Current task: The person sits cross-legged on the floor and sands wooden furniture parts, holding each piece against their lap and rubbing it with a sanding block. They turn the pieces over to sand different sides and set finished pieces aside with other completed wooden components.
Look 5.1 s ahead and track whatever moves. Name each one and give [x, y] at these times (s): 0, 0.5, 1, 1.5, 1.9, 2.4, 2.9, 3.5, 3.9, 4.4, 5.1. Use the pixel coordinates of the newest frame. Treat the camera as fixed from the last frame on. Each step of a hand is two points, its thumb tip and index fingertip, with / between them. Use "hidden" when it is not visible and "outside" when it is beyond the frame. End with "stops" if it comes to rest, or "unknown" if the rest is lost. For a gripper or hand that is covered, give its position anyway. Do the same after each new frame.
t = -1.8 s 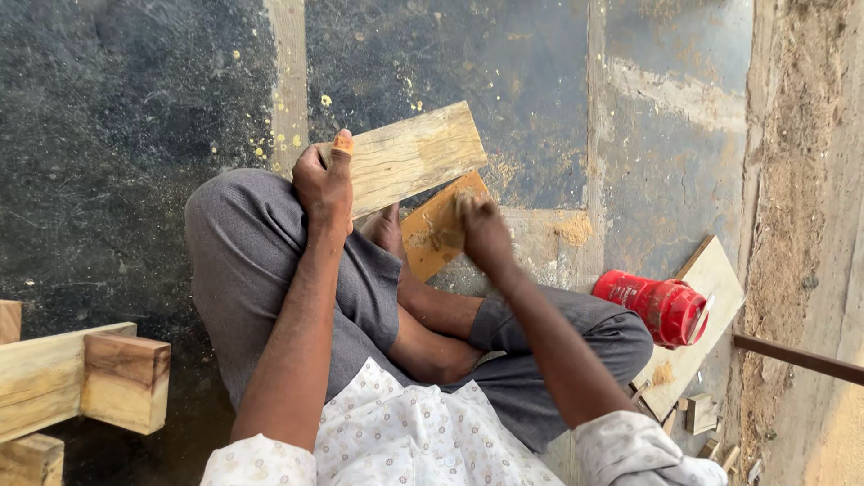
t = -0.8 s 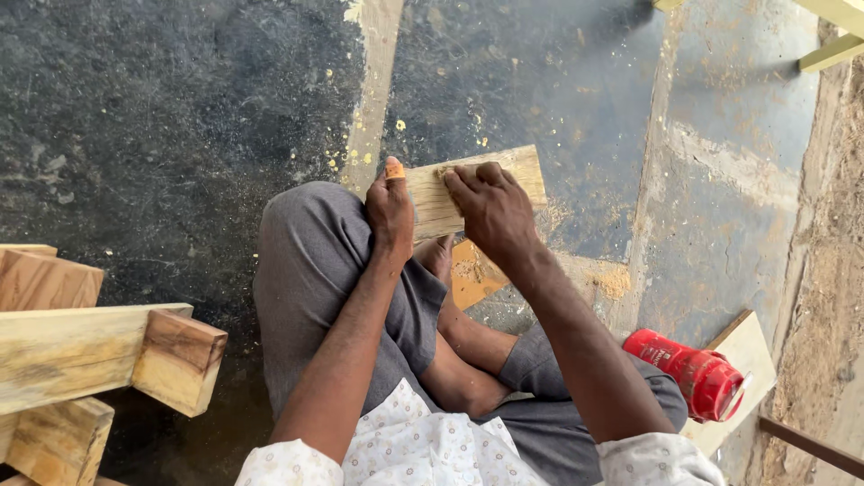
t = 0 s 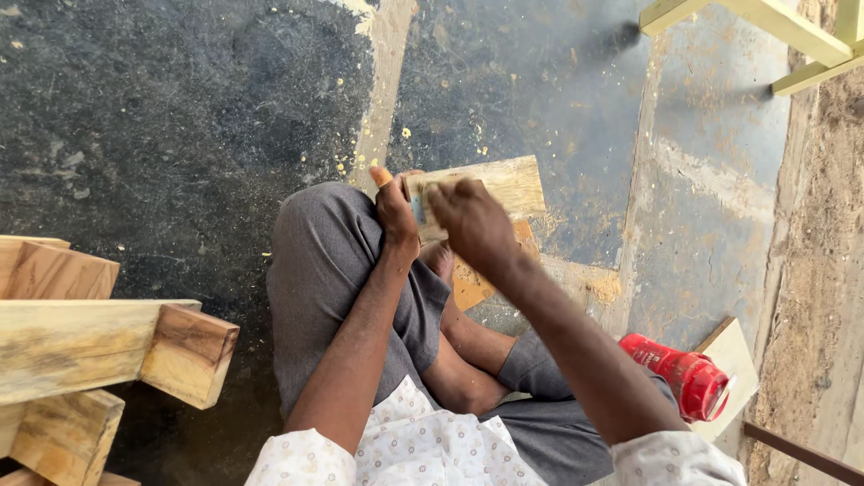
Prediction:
flat dark scraper blade: [432, 198] [443, 213] [435, 182] [429, 189] [431, 183] [463, 170] [471, 198] [450, 230] [467, 227] [483, 178] [508, 194]
left hand: [373, 170]/[424, 178] [370, 168]/[427, 172] [372, 168]/[433, 170] [364, 166]/[433, 172] [367, 163]/[436, 166] [371, 160]/[434, 170] [391, 156]/[432, 174] [419, 161]/[419, 193] stops
right hand: [452, 212]/[439, 188] [456, 206]/[434, 197] [448, 199]/[424, 188] [429, 216]/[417, 196] [449, 188]/[422, 181] [477, 175]/[448, 168] [480, 212]/[457, 199] [468, 239]/[450, 227] [491, 220]/[459, 210] [495, 199]/[466, 192] [513, 205]/[489, 193]

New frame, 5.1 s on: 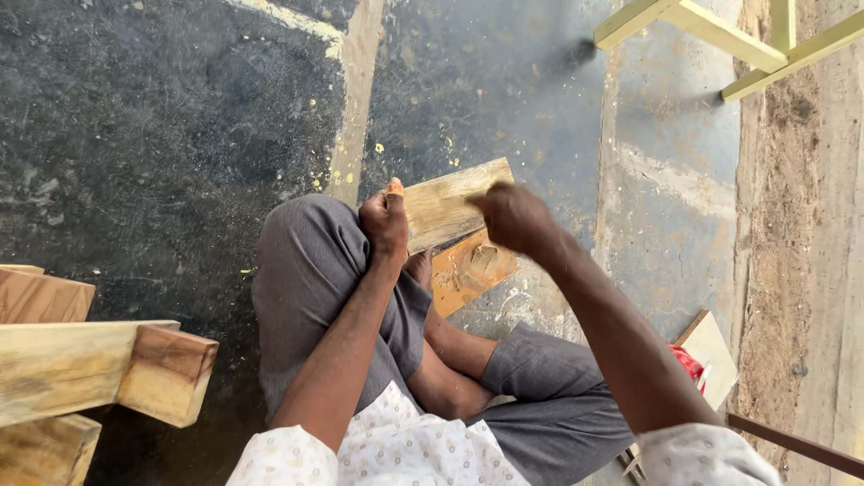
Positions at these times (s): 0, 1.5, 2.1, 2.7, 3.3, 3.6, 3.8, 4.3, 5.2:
wooden plank with metal hanger: [451, 204] [456, 198] [454, 203] [455, 216] [439, 232] [441, 232] [438, 232] [438, 228] [439, 186]
flat dark scraper blade: [479, 201] [405, 198] [422, 190] [509, 261] [532, 256] [485, 276] [474, 284] [510, 265] [434, 235]
left hand: [395, 176]/[393, 210] [343, 180]/[407, 176] [343, 180]/[407, 174] [394, 203]/[416, 211] [415, 208]/[434, 218] [411, 221]/[431, 232] [412, 215]/[419, 249] [415, 199]/[421, 223] [373, 188]/[389, 187]
right hand: [485, 212]/[462, 201] [419, 205]/[420, 206] [423, 189]/[422, 200] [523, 252]/[516, 243] [527, 256]/[527, 242] [477, 294]/[486, 262] [477, 296]/[481, 262] [531, 290]/[516, 260] [443, 243]/[426, 236]

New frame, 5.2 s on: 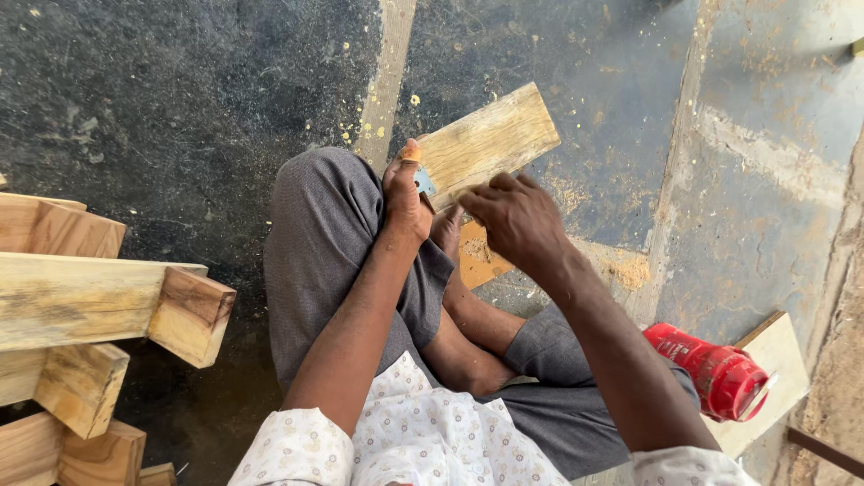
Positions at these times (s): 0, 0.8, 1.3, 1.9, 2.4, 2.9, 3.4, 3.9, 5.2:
wooden plank with metal hanger: [485, 147] [495, 155] [492, 147] [493, 155] [494, 154] [488, 153] [489, 155] [487, 155] [503, 143]
flat dark scraper blade: [473, 201] [476, 213] [471, 194] [482, 218] [508, 197] [488, 175] [508, 195] [484, 185] [485, 185]
left hand: [411, 146]/[430, 146] [434, 152]/[444, 148] [434, 154]/[445, 153] [436, 154]/[445, 147] [432, 151]/[440, 149] [427, 147]/[436, 147] [426, 149]/[434, 149] [423, 150]/[433, 153] [450, 147]/[454, 126]
right hand: [481, 210]/[463, 202] [490, 224]/[467, 215] [467, 230]/[451, 213] [495, 218]/[462, 209] [513, 199]/[489, 199] [511, 186]/[480, 177] [505, 228]/[489, 204] [504, 203]/[482, 192] [499, 192]/[474, 181]

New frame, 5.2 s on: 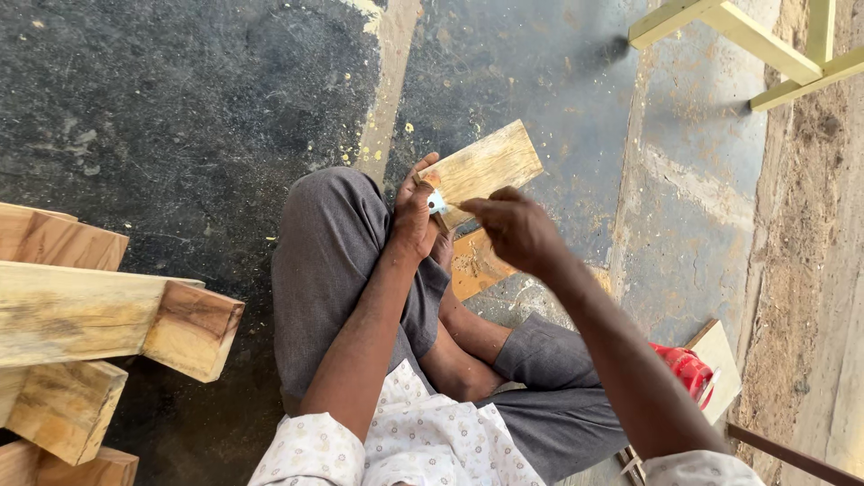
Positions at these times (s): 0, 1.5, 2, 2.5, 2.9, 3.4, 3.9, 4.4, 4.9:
wooden plank with metal hanger: [481, 171] [476, 179] [478, 177] [480, 182] [477, 183] [481, 182] [476, 189] stops
flat dark scraper blade: [468, 208] [446, 224] [503, 195] [492, 219] [474, 222] [521, 219] [524, 184] [525, 177] [500, 194]
left hand: [434, 174]/[437, 156] [423, 183]/[426, 166] [432, 181]/[433, 167] [423, 181]/[427, 169] [425, 184]/[432, 168] [430, 184]/[437, 165] [426, 189]/[429, 175] stops
right hand: [481, 214]/[458, 205] [472, 225]/[450, 215] [520, 203]/[506, 207] [496, 223]/[482, 214] [492, 222]/[465, 216] [528, 214]/[511, 201] [520, 197]/[513, 191] [537, 185]/[520, 180] [495, 202]/[490, 216]

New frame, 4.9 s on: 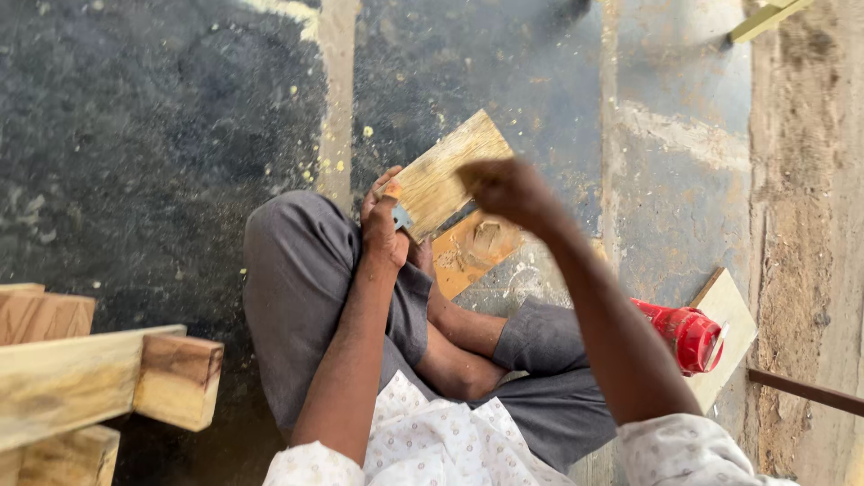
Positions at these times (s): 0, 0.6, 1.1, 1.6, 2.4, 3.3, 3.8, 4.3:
flat dark scraper blade: [473, 178] [466, 180] [447, 209] [458, 236] [518, 182] [454, 178] [461, 201] [509, 156]
left hand: [393, 184]/[395, 169] [395, 178]/[397, 169] [396, 178]/[398, 169] [401, 173]/[401, 165] [405, 170]/[417, 157] [400, 170]/[410, 169] [406, 164]/[415, 162] [390, 166]/[422, 165]
right hand: [468, 187]/[466, 202] [482, 180]/[453, 179] [462, 229]/[435, 216] [473, 240]/[441, 232] [507, 174]/[501, 166] [482, 191]/[448, 182] [471, 210]/[441, 198] [518, 140]/[519, 162]

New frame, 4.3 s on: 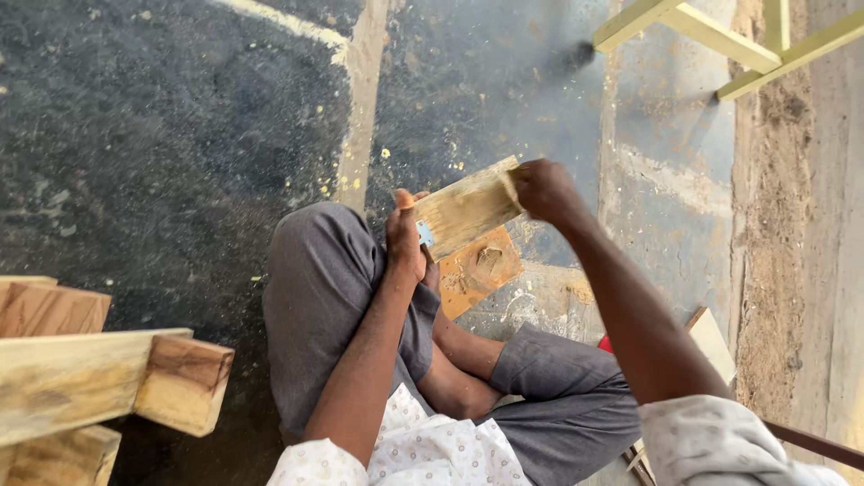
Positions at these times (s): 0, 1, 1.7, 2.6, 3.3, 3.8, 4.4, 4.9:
wooden plank with metal hanger: [473, 207] [471, 210] [467, 214] stops
flat dark scraper blade: [513, 189] [480, 218] [489, 187] [558, 276] [521, 221] [511, 220] [520, 212] [511, 219]
left hand: [402, 190]/[431, 192] [392, 190]/[435, 190] [384, 192]/[434, 189] [373, 204]/[413, 202] [387, 198]/[409, 218] [400, 187]/[401, 225] stops
right hand: [523, 175]/[523, 195] [491, 222]/[470, 218] [495, 172]/[496, 191] [567, 263]/[565, 255] [533, 219]/[506, 225] [523, 220]/[498, 221] [533, 213]/[507, 213] [533, 220]/[501, 225]

